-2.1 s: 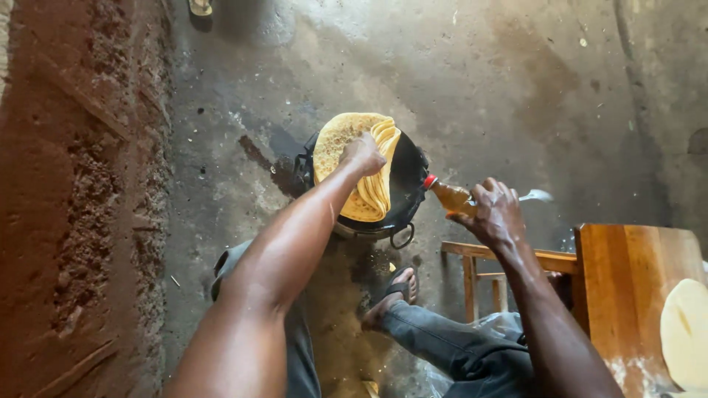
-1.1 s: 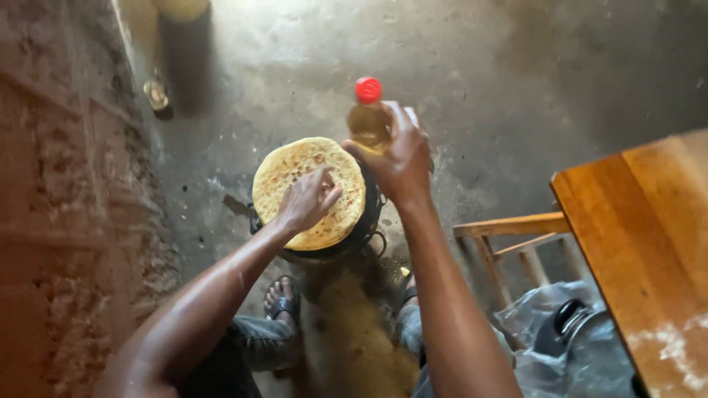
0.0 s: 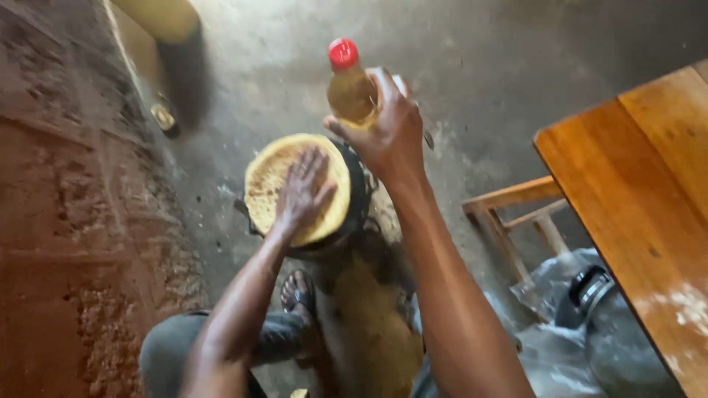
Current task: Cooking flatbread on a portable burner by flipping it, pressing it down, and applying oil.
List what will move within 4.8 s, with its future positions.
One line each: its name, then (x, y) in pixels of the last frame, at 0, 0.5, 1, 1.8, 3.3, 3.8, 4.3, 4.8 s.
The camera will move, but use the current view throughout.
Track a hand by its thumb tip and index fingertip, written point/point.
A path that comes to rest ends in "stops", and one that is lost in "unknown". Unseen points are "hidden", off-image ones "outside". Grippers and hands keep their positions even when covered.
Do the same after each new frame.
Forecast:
stack of browned flatbreads: (297, 189) (296, 193) (302, 195) (294, 191) (286, 195) (283, 190) (281, 185) (297, 196)
oil bottle with red cap: (351, 91) (322, 94) (341, 96) (351, 90) (323, 108) (315, 100) (307, 92) (350, 107)
metal spoon: (428, 138) (402, 144) (411, 145) (422, 137) hidden hidden hidden (432, 144)
left hand: (336, 187)/(324, 157) (332, 182)/(314, 154) (340, 194)/(328, 163) (332, 183)/(321, 153) (324, 199)/(321, 166) unknown
right hand: (328, 129)/(356, 87) (301, 130)/(332, 92) (313, 129)/(343, 89) (327, 122)/(357, 95) (310, 142)/(337, 103) unknown

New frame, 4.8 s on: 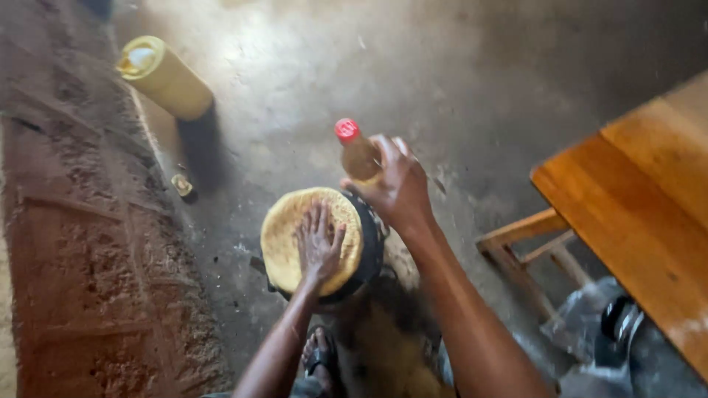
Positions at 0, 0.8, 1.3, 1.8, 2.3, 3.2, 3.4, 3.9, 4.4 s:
oil bottle with red cap: (360, 156) (368, 157) (374, 164) (378, 200) (418, 296) (400, 315) stops
metal spoon: (439, 185) (439, 191) (458, 198) (478, 205) (497, 212) hidden hidden (373, 205) (370, 213)
left hand: (344, 228)/(326, 204) (351, 237)/(338, 204) (348, 238)/(337, 205) (333, 217)/(329, 192) (431, 287)/(424, 273) (423, 350)/(426, 338) (399, 292)/(399, 280) (336, 222)/(323, 205) (337, 219)/(317, 197)
right hand: (344, 189)/(364, 154) (347, 187)/(373, 154) (351, 197)/(375, 160) (373, 236)/(386, 202) (405, 185)/(416, 166) (398, 158)/(391, 164) (381, 173)/(375, 180) (376, 177)/(372, 193) (373, 182)/(373, 197)

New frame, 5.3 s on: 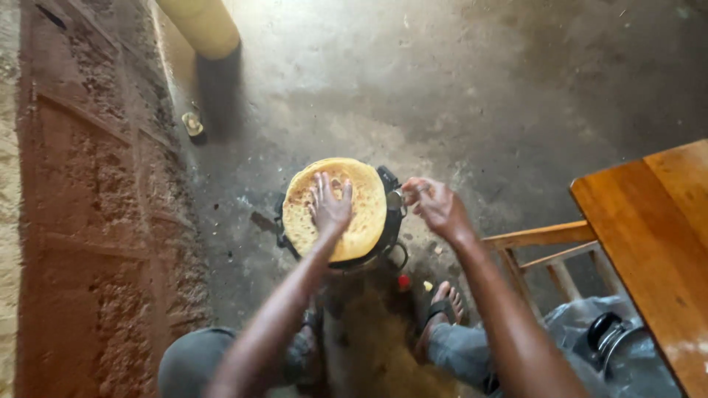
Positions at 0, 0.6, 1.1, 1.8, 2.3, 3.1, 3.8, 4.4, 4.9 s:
stack of browned flatbreads: (334, 209) (323, 210) (332, 210) (332, 199) (333, 209) (337, 208) (324, 211) (325, 211) (312, 206)
metal spoon: (399, 198) (359, 190) (399, 150) (416, 147) (405, 194) (391, 195) (369, 199) (392, 192) (346, 187)
left hand: (350, 181)/(325, 172) (288, 168)/(318, 184) (339, 185)/(329, 194) (365, 185)/(346, 165) (368, 202)/(353, 177) (308, 182)/(311, 176) (344, 195)/(337, 191) (359, 202)/(355, 187) (328, 175)/(328, 179)
right hand: (419, 183)/(406, 189) (387, 189)/(366, 191) (438, 144)/(410, 146) (449, 134)/(427, 138) (422, 177)/(411, 190) (407, 186)/(393, 187) (387, 187)/(370, 194) (429, 175)/(408, 181) (373, 176)/(353, 182)

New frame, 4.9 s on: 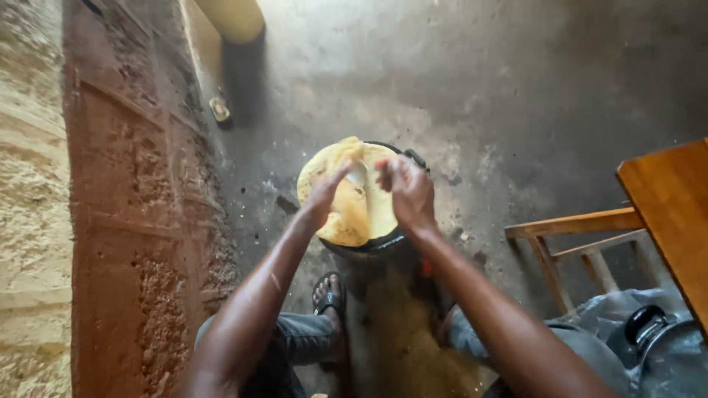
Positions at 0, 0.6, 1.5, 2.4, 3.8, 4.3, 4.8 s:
stack of browned flatbreads: (334, 191) (336, 195) (258, 216) (365, 190) (361, 198) (360, 194) (364, 192)
metal spoon: (368, 172) (431, 194) hidden (427, 210) (457, 175) (430, 205) (429, 210)
single pale flatbread: (382, 199) (382, 199) (356, 168) hidden hidden hidden hidden
left hand: (351, 160)/(350, 165) (369, 184)/(359, 180) (256, 213)/(258, 188) (373, 234)/(385, 212) (405, 187)/(394, 161) (401, 198)/(397, 167) (376, 215)/(368, 181)
right hand: (396, 162)/(375, 167) (459, 180)/(443, 181) (392, 187)/(400, 197) (435, 212)/(427, 209) (475, 150)/(475, 161) (456, 170)/(444, 184) (445, 193)/(433, 203)

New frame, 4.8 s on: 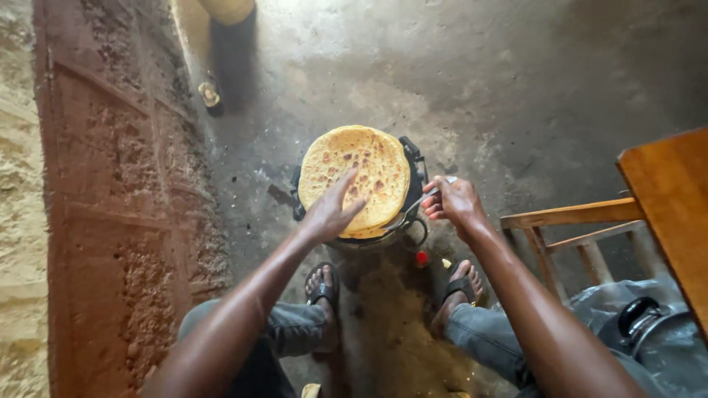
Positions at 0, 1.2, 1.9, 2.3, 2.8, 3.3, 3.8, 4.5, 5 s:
stack of browned flatbreads: (354, 181) (350, 185) (343, 181) (351, 192) (348, 190) (346, 186) (349, 186) (335, 188) (335, 189)
metal spoon: (421, 199) (427, 167) (424, 164) (423, 172) (390, 166) (407, 158) (426, 151) (370, 169) hidden
left hand: (367, 204)/(359, 170) (391, 211)/(392, 184) (382, 186)/(381, 153) (362, 173)/(351, 157) (324, 145)/(340, 160) (350, 179)/(339, 171) (384, 174)/(366, 163) (324, 138)/(335, 157) (349, 175)/(332, 174)
right hand: (437, 181)/(425, 191) (445, 146)/(438, 152) (436, 142)/(424, 155) (448, 155)/(432, 163) (405, 158)/(387, 165) (468, 182)/(461, 190) (458, 132)/(440, 143) (397, 160)/(380, 168) (472, 226)/(473, 230)

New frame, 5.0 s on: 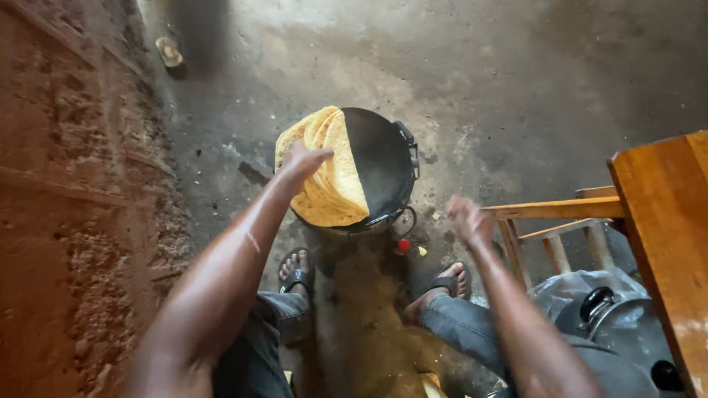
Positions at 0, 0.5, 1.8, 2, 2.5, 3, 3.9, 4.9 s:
stack of browned flatbreads: (322, 169) (322, 169) (331, 168) (330, 170) (333, 169) (338, 176) (335, 169) (330, 165)
oil bottle with red cap: (402, 255) (394, 251) (414, 193) (411, 170) (431, 107) (452, 95) (430, 69) (465, 81)
metal spoon: hidden hidden (508, 183) (496, 177) (498, 165) (501, 151) (473, 143) (507, 149)
left hand: (339, 155)/(319, 153) (345, 160)/(318, 157) (351, 149)/(327, 151) (351, 141)/(326, 143) (368, 174)/(371, 153) (379, 176)/(377, 141) (377, 178)/(374, 141) (368, 161)/(361, 126)
right hand: (455, 213)/(455, 217) (384, 245)/(398, 241) (423, 212)/(443, 190) (402, 194)/(428, 169) (389, 131)/(426, 99) (404, 120)/(438, 95) (380, 100)/(417, 73) (413, 109)/(449, 86)

